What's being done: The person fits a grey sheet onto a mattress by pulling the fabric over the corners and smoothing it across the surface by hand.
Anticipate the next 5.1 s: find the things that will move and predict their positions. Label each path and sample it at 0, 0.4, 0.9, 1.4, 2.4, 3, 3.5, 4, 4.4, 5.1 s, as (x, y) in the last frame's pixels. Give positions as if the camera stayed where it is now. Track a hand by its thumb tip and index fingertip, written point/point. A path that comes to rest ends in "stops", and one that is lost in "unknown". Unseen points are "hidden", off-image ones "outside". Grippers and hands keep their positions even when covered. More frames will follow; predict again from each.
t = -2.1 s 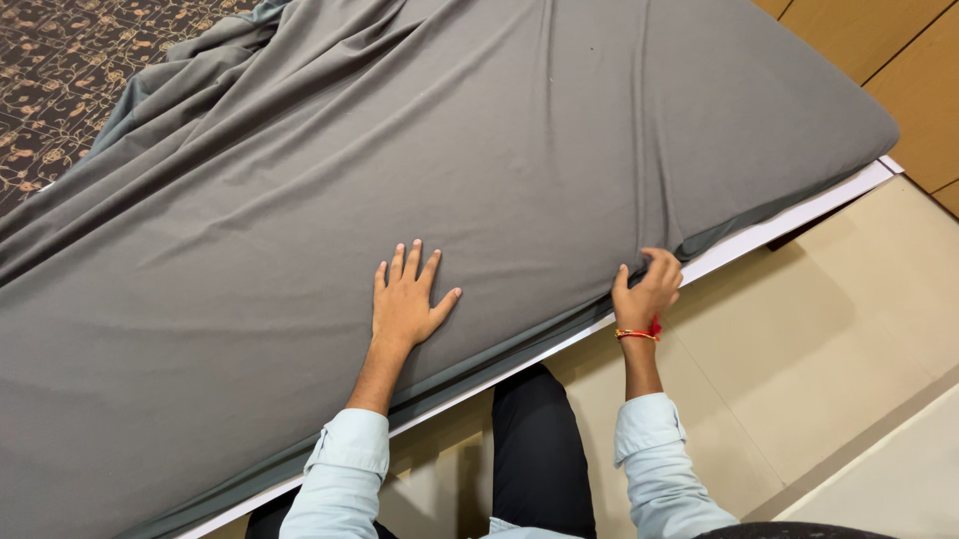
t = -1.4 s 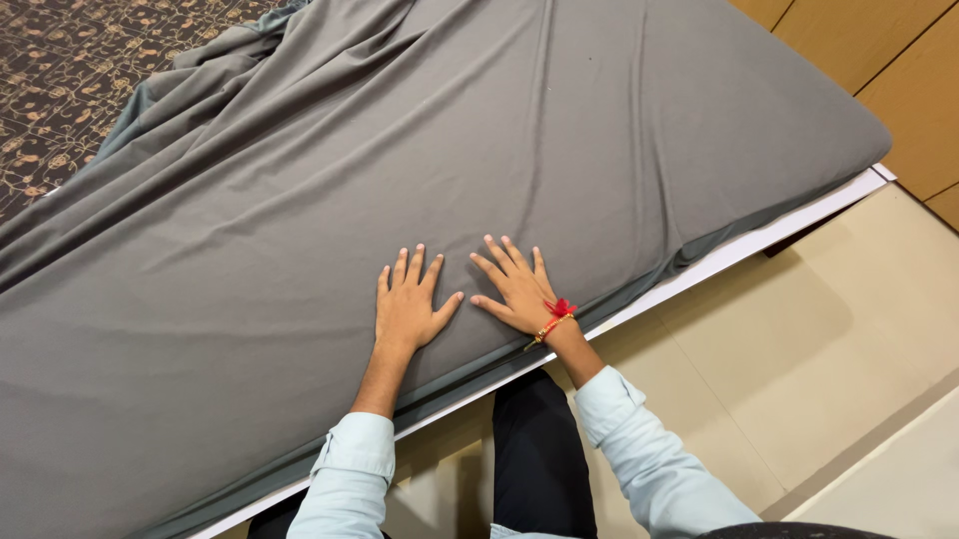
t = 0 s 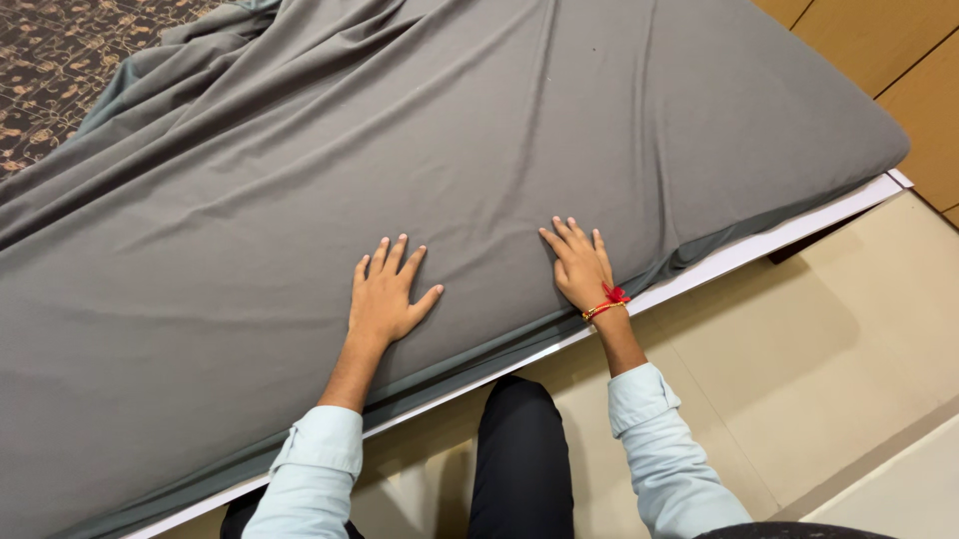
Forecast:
grey bed sheet: (402, 187) (423, 186) (441, 165) (442, 140) (445, 109) (469, 129) (485, 130) (486, 119) (481, 127) (469, 125)
left hand: (438, 290)/(420, 247) (437, 290)/(422, 248) (439, 285)/(424, 242) (442, 283)/(423, 238) (549, 215)/(544, 172) (548, 216)/(546, 177) (548, 218)/(537, 163) (559, 232)/(542, 180) stops
right hand: (563, 261)/(543, 230) (575, 256)/(582, 223) (576, 250)/(583, 218) (576, 245)/(585, 211) (575, 216)/(586, 184) (679, 192)/(709, 190) (697, 196)/(706, 204) (699, 197)/(707, 204) (713, 201)/(720, 209) (709, 187)/(737, 192)

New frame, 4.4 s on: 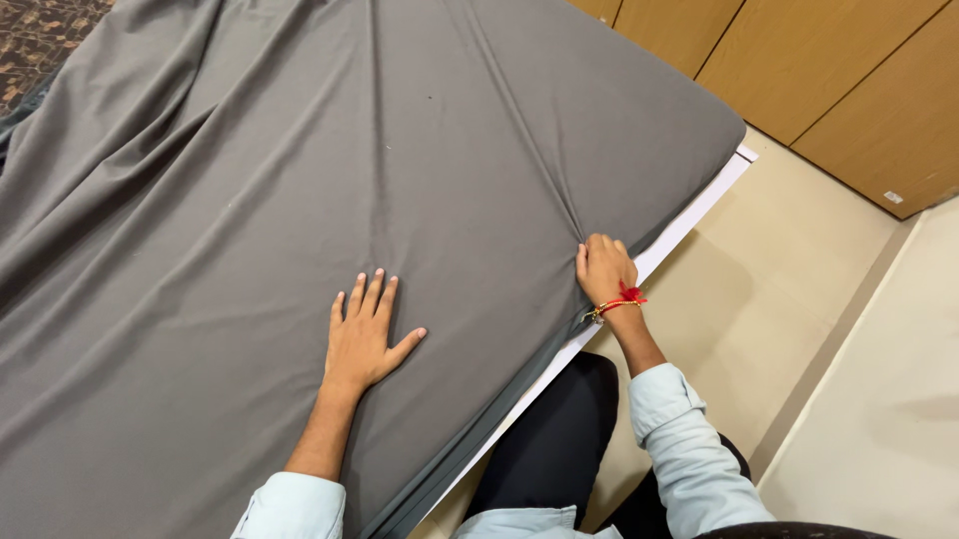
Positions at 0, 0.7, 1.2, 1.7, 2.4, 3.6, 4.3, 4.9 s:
grey bed sheet: (310, 228) (297, 227) (303, 229) (308, 222) (338, 172) (347, 171) (349, 190) (375, 209)
left hand: (422, 332)/(388, 277) (423, 333)/(394, 279) (426, 335)/(391, 277) (411, 282)/(373, 235) (527, 237)/(503, 194) (526, 234)/(503, 193) (524, 239)/(496, 189) (517, 257)/(495, 210)
right hand: (580, 246)/(589, 253) (573, 232)/(601, 230) (611, 231)/(616, 237) (614, 234)/(622, 239) (621, 220)/(646, 233) (710, 198)/(710, 211) (712, 174)/(709, 190) (710, 164)/(714, 178)

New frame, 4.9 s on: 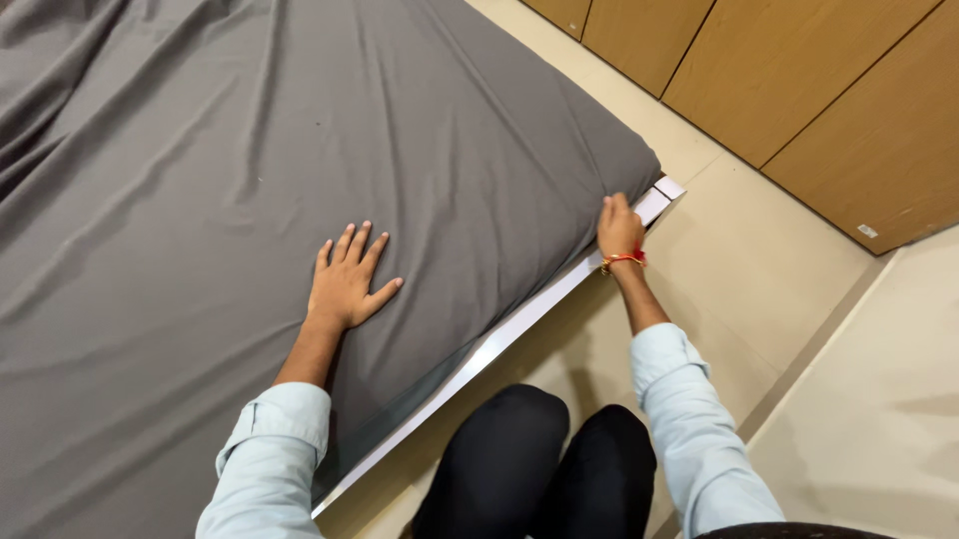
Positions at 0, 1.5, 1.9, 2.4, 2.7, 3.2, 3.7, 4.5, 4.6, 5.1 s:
grey bed sheet: (270, 225) (376, 154) (372, 180) (353, 188) (344, 181) (372, 158) (354, 172) (367, 140) (370, 137) (374, 134)
left hand: (400, 280)/(382, 232) (542, 192)/(522, 139) (558, 194)/(534, 149) (560, 198)/(539, 156) (560, 196)/(537, 155) (550, 191)/(527, 151) (555, 189)/(528, 151) (556, 190)/(531, 151) (557, 189)/(529, 147) (554, 183)/(524, 143)
right hand: (609, 197)/(614, 211) (688, 160)/(688, 178) (676, 159)/(674, 174) (675, 145)/(681, 152) (680, 146)/(681, 158) (654, 156)/(667, 167) (667, 146)/(658, 168) (594, 162)/(615, 137) (552, 185)/(556, 147) (605, 152)/(621, 123)

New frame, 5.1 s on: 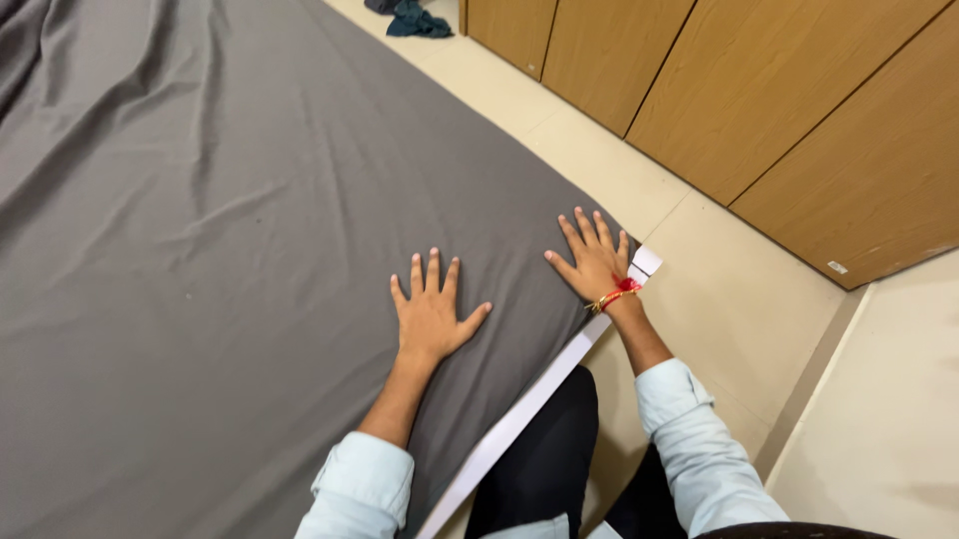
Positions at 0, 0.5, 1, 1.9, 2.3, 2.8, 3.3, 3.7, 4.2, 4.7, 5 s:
grey bed sheet: (262, 266) (270, 251) (233, 291) (244, 297) (244, 304) (263, 304) (271, 303) (282, 291) (294, 296) (314, 287) (320, 281)
left hand: (488, 308)/(451, 258) (486, 306)/(452, 256) (491, 308)/(461, 256) (491, 304)/(464, 254) (492, 307)/(466, 258) (492, 303)/(462, 258) (503, 310)/(471, 259) (502, 314)/(477, 263) stops
right hand: (548, 256)/(564, 219) (554, 258)/(571, 219) (563, 265)/(579, 229) (564, 259)/(582, 223) (565, 266)/(582, 230) (589, 306)/(602, 319) (592, 302)/(598, 328) (593, 299)/(602, 301) (602, 314)/(610, 300) (619, 284)/(626, 277) (630, 281)/(639, 290)

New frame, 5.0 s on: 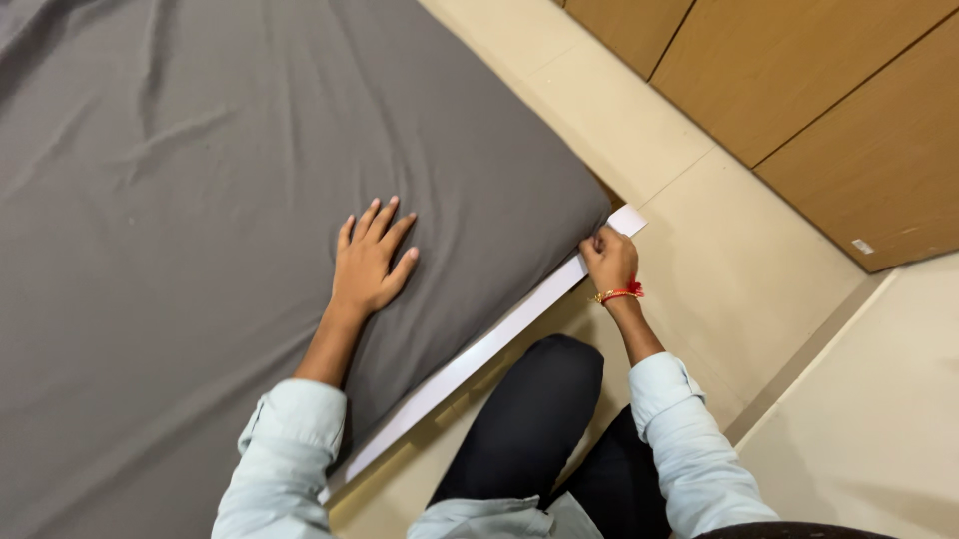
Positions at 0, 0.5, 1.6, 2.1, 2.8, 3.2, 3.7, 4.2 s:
grey bed sheet: (243, 228) (253, 229) (253, 282) (236, 303) (231, 294) (232, 288) (234, 281) (213, 266)
left hand: (415, 252)/(411, 215) (427, 272)/(407, 230) (472, 350)/(459, 325) (465, 374)/(466, 351) (496, 392)/(488, 349) (507, 397)/(513, 353) (507, 368)/(513, 332) (540, 346)/(551, 311)
right hand: (587, 237)/(595, 247) (568, 246)/(597, 230) (579, 279)/(583, 264) (546, 294)/(538, 290) (530, 352)/(533, 302) (522, 350)/(537, 303) (534, 344)/(543, 304) (573, 268)/(564, 259)

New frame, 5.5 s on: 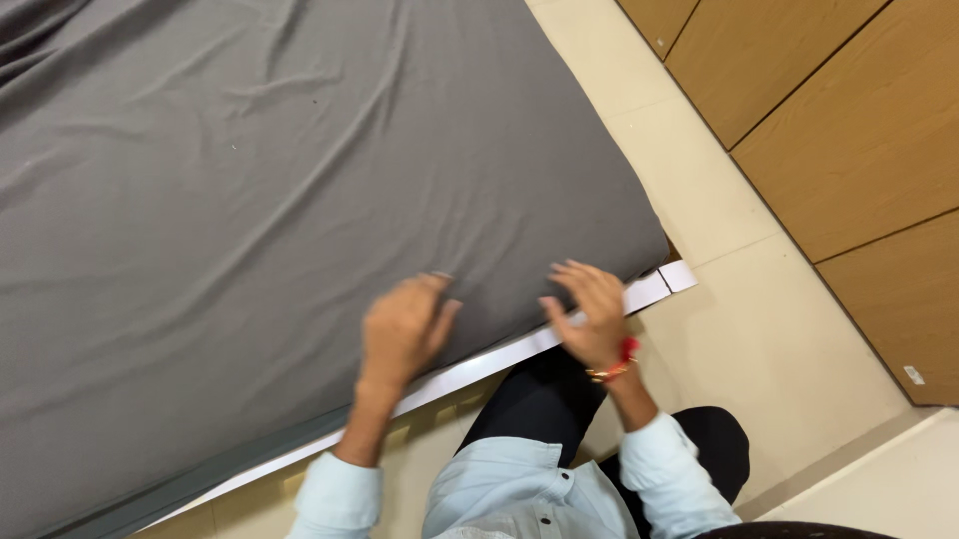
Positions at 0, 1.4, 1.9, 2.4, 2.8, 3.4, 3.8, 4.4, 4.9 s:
grey bed sheet: (292, 210) (248, 202) (261, 204) (258, 208) (251, 209) (261, 219) (278, 220) (268, 225) (273, 217)
left hand: (453, 308)/(440, 281) (480, 328)/(468, 320) (455, 340)/(466, 319) (461, 341)/(461, 340) (463, 350)/(469, 341) (487, 358)/(488, 341) (487, 378)/(477, 350) (489, 383)/(478, 344) (471, 371)/(470, 335)
right hand: (546, 299)/(557, 276) (653, 217)/(655, 222) (658, 227)/(663, 232) (624, 255)/(619, 269) (615, 263)/(610, 273) (626, 264)/(625, 271) (524, 336)/(514, 325) (503, 340)/(506, 322) (494, 364)/(503, 317)

